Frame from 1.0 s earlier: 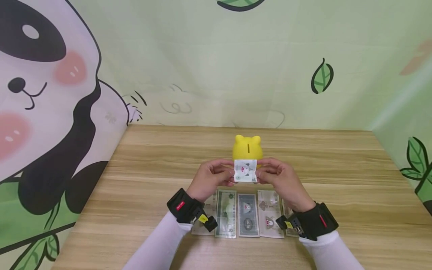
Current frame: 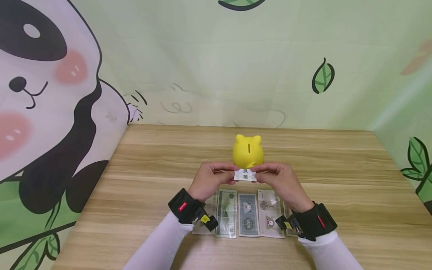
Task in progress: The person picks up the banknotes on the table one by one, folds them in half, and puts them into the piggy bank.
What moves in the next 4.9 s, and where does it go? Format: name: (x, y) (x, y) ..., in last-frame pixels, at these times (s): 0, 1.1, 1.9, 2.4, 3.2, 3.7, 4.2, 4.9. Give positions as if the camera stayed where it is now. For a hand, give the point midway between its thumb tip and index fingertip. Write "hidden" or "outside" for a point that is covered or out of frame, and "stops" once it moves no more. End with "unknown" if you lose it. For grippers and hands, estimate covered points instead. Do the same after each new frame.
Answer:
left hand: (232, 169) (232, 167) (232, 167) (234, 168) (239, 175) (239, 176) (239, 174) (239, 168)

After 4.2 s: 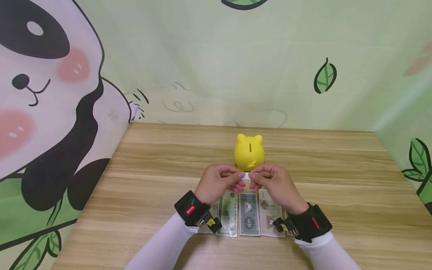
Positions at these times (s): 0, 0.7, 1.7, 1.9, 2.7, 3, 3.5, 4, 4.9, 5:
white-green banknote: (246, 176) (247, 172) (273, 156) (273, 156) (264, 148) (255, 144) (254, 143) (250, 141) hidden hidden
left hand: (240, 173) (240, 167) (247, 146) stops
right hand: (245, 173) (247, 169) (270, 157) (270, 156) (259, 140) (250, 136) (247, 134) (240, 137) (244, 145) (244, 146)

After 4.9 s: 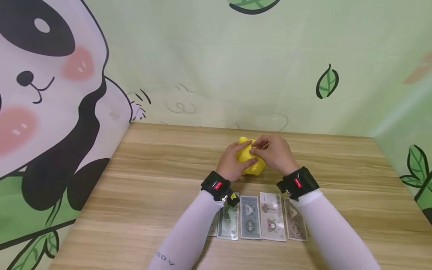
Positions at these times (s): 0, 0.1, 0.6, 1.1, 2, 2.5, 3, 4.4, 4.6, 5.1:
right hand: (246, 148) (247, 149) (247, 149) (248, 148) (249, 147) (249, 148) (249, 147) (300, 179) (303, 189) (305, 200)

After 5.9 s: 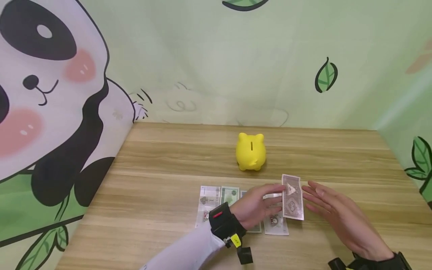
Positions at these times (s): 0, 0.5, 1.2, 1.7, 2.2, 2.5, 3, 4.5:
brown banknote: (292, 197) (264, 171) (248, 161) (251, 161) (252, 162) (252, 164) (252, 166) (252, 161)
left hand: (274, 182) (252, 162) (238, 156) (238, 153) (238, 155) (239, 156) stops
right hand: (302, 183) (271, 158) (251, 157) (252, 159) (254, 158) (254, 158) (254, 157) (250, 159)

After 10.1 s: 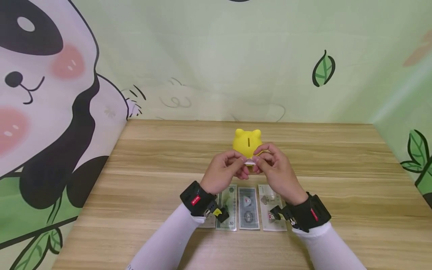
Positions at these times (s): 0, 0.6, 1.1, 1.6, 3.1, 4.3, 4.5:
brown banknote: (249, 163) (249, 162) (249, 165) (246, 164) (264, 160) (263, 159) (262, 157)
right hand: (249, 155) (248, 154) (246, 157) (243, 163) (260, 157) (256, 156) (257, 152)

